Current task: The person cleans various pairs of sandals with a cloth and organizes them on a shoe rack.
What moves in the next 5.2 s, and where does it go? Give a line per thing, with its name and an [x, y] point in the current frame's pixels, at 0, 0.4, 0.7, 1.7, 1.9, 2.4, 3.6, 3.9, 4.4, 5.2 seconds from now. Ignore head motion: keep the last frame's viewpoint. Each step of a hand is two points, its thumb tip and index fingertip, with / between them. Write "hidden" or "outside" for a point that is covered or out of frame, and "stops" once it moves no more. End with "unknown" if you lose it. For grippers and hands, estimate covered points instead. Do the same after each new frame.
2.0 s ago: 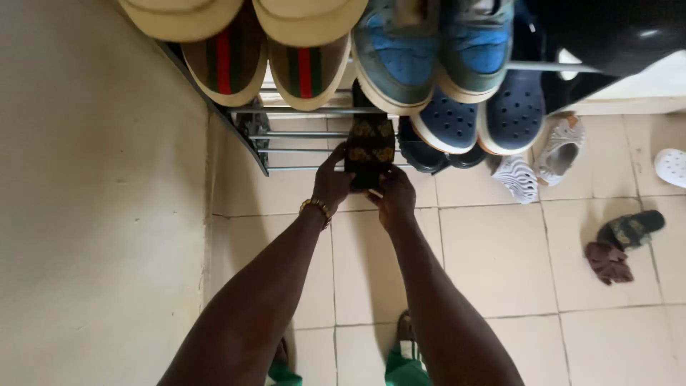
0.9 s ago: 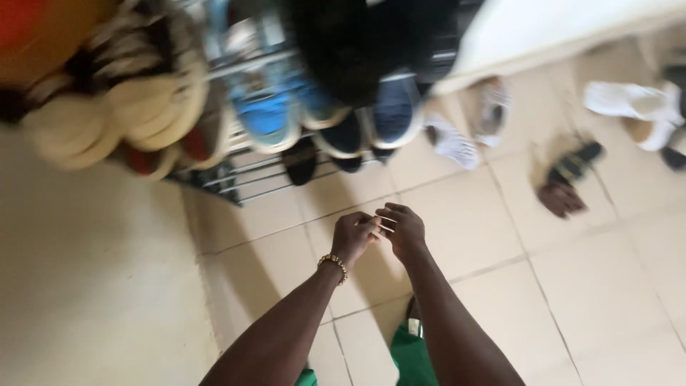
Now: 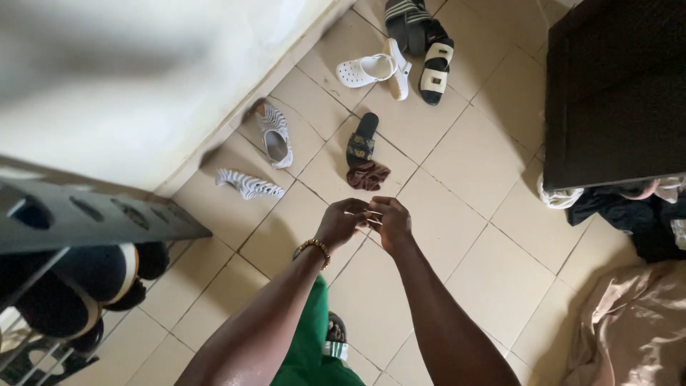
black slide with gold pattern: [362, 142] [362, 142] [362, 142] [358, 136] [395, 87] [402, 7] outside outside outside outside
brown cloth: [368, 176] [368, 176] [368, 176] [395, 131] [422, 78] outside outside outside outside outside
left hand: [371, 215]/[369, 206] [377, 163]/[378, 159] [381, 139]/[377, 134] [360, 130]/[357, 133] [380, 85]/[380, 90] [408, 43]/[401, 42] outside outside outside [592, 17]/outside
right hand: [370, 202]/[373, 198] [378, 173]/[381, 173] [372, 160]/[371, 161] [410, 133]/[412, 132] [440, 96]/[438, 88] outside outside outside outside outside

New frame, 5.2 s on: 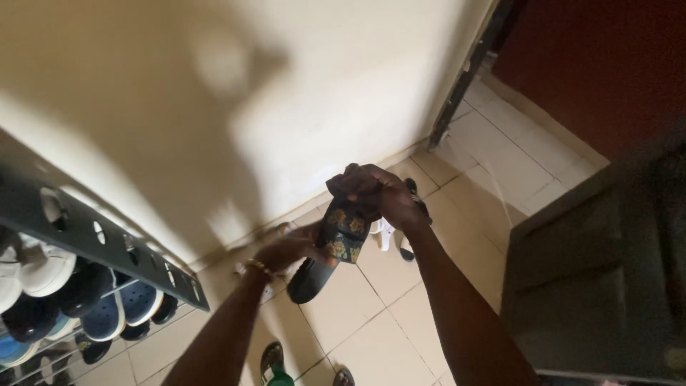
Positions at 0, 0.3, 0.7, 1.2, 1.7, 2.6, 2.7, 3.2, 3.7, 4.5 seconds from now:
black slide with gold pattern: [336, 242] [332, 259] [336, 265] [343, 281] [317, 282] [307, 223] [309, 218] [293, 224] [288, 218] [272, 221]
brown cloth: [352, 189] [340, 203] [346, 205] [355, 215] [370, 235] [323, 230] [320, 224] [307, 249] [329, 279] [333, 267]
left hand: [338, 264]/[333, 222] [347, 272]/[342, 238] [351, 285]/[350, 252] [349, 312]/[352, 276] [342, 298]/[332, 266] [281, 198]/[320, 206] [278, 194]/[314, 203] [268, 198]/[298, 211] [281, 195]/[278, 193] [250, 220]/[267, 213]
right hand: [351, 189]/[352, 173] [329, 190]/[336, 196] [330, 216]/[336, 211] [347, 222]/[352, 216] [366, 217]/[365, 224] [315, 233]/[309, 230] [317, 241]/[309, 234] [312, 264]/[307, 252] [321, 268]/[332, 264] [342, 234]/[344, 240]

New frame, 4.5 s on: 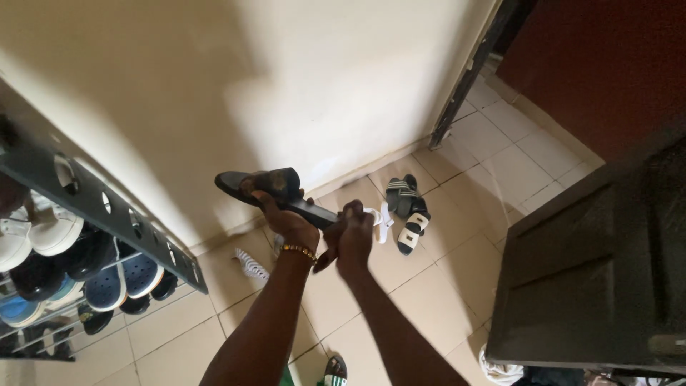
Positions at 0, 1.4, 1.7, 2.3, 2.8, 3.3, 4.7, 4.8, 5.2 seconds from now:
black slide with gold pattern: [277, 193] [327, 240] [331, 249] [342, 267] [334, 274] [313, 285] [228, 227] stops
brown cloth: [333, 238] [346, 210] [355, 218] [363, 206] [347, 224] [326, 236] [267, 258] [261, 259] [268, 252]
left hand: [256, 190]/[272, 186] [326, 236]/[324, 233] [338, 245]/[331, 240] [351, 286]/[349, 251] [330, 298]/[336, 258] [318, 304]/[315, 260] [207, 230]/[232, 231] [206, 223]/[232, 227] [211, 225]/[232, 230]
right hand: [343, 207]/[345, 214] [337, 203]/[348, 203] [348, 208]/[355, 197] [344, 196]/[347, 196] [327, 236]/[339, 236] [308, 243]/[307, 239] [224, 264]/[233, 239] [218, 262]/[222, 239] [230, 254]/[228, 243]

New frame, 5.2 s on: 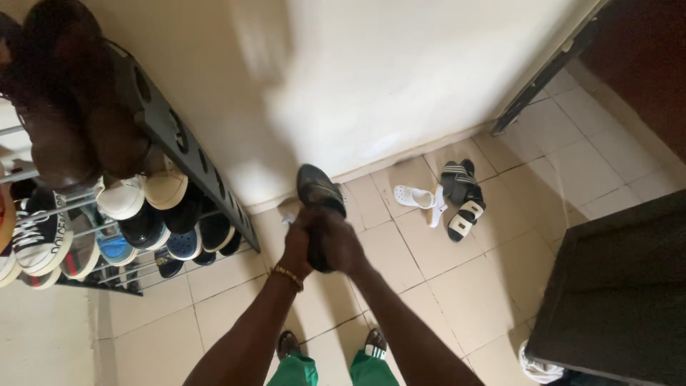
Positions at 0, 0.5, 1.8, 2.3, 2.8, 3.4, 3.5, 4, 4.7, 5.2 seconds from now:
black slide with gold pattern: [322, 204] [322, 212] [212, 337] [146, 355] [137, 333] [159, 280] [164, 272] [164, 269] [144, 278] [144, 278]
brown cloth: [324, 225] [326, 258] [396, 256] stops
left hand: [303, 200]/[321, 207] [309, 208]/[323, 218] outside/[155, 384] [162, 382]/[149, 372] [151, 359]/[142, 351] [156, 294]/[148, 284] [159, 285]/[151, 275] [152, 279]/[145, 269] [170, 279]/[176, 270] [304, 303]/[309, 290]
right hand: [321, 231]/[318, 220] [338, 260]/[330, 242] [246, 304]/[252, 301] [177, 370]/[191, 348] [164, 359]/[170, 348] [170, 299]/[174, 292] [175, 291]/[178, 284] [179, 284]/[183, 283] [182, 282]/[186, 284] [319, 289]/[319, 288]

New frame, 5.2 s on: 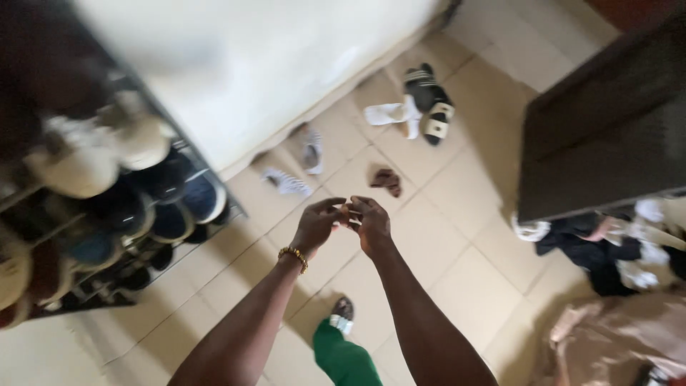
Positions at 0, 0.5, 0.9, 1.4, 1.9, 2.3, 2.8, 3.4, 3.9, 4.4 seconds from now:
brown cloth: [386, 181] [386, 181] [386, 181] [386, 181] [397, 178] [411, 159] [430, 147] [436, 137] [466, 111] [522, 58]
black slide with cream strap: [442, 112] [442, 112] [442, 112] [442, 112] [442, 112] [442, 112] [435, 118] [434, 97] [449, 49] [435, 22]
black slide with cream strap: [436, 130] [436, 130] [436, 130] [436, 130] [436, 130] [436, 130] [434, 133] [437, 125] [457, 91] [482, 64]
left hand: [346, 215]/[345, 203] [450, 150]/[445, 149] [455, 107]/[450, 109] [439, 105]/[436, 109] [425, 131]/[423, 132] [433, 131]/[431, 130] [425, 140]/[430, 134] [438, 116]/[438, 114] [446, 50]/[440, 70] [419, 20]/[417, 19]
right hand: [355, 198]/[353, 199] [459, 148]/[458, 158] [466, 114]/[463, 120] [427, 137]/[425, 141] [396, 184]/[395, 180] [417, 155]/[417, 155] [427, 144]/[428, 144] [443, 139]/[442, 135] [478, 111]/[466, 103] [512, 54]/[494, 51]

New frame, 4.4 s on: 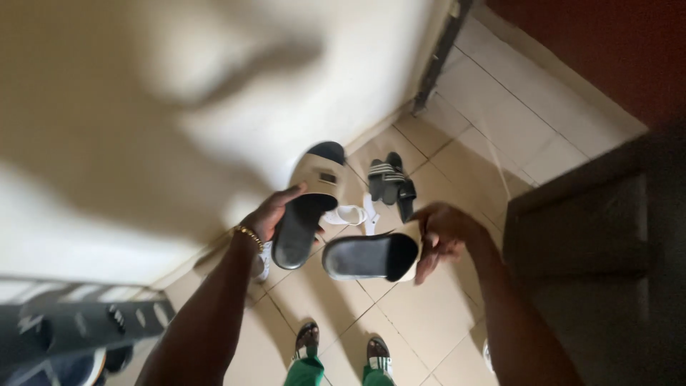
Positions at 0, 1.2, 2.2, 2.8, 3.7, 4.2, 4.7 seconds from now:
brown cloth: [432, 255] [348, 123] [247, 226] [238, 262] [293, 231] [241, 216] [268, 216]
black slide with cream strap: [311, 198] [288, 231] [175, 262] [173, 273] [124, 348] [192, 311] [209, 320]
black slide with cream strap: [377, 256] [338, 212] [225, 222] [224, 234] [192, 316] [251, 295] [263, 308]
left hand: [293, 191]/[297, 184] [334, 255]/[304, 243] [214, 290]/[221, 272] [206, 297]/[216, 287] outside/[178, 357] outside/[229, 327] outside/[228, 338]
right hand: [426, 236]/[408, 223] [372, 132]/[349, 82] [216, 280]/[218, 256] [212, 313]/[207, 295] [266, 262]/[265, 253] [239, 238]/[222, 234] [256, 250]/[244, 258]

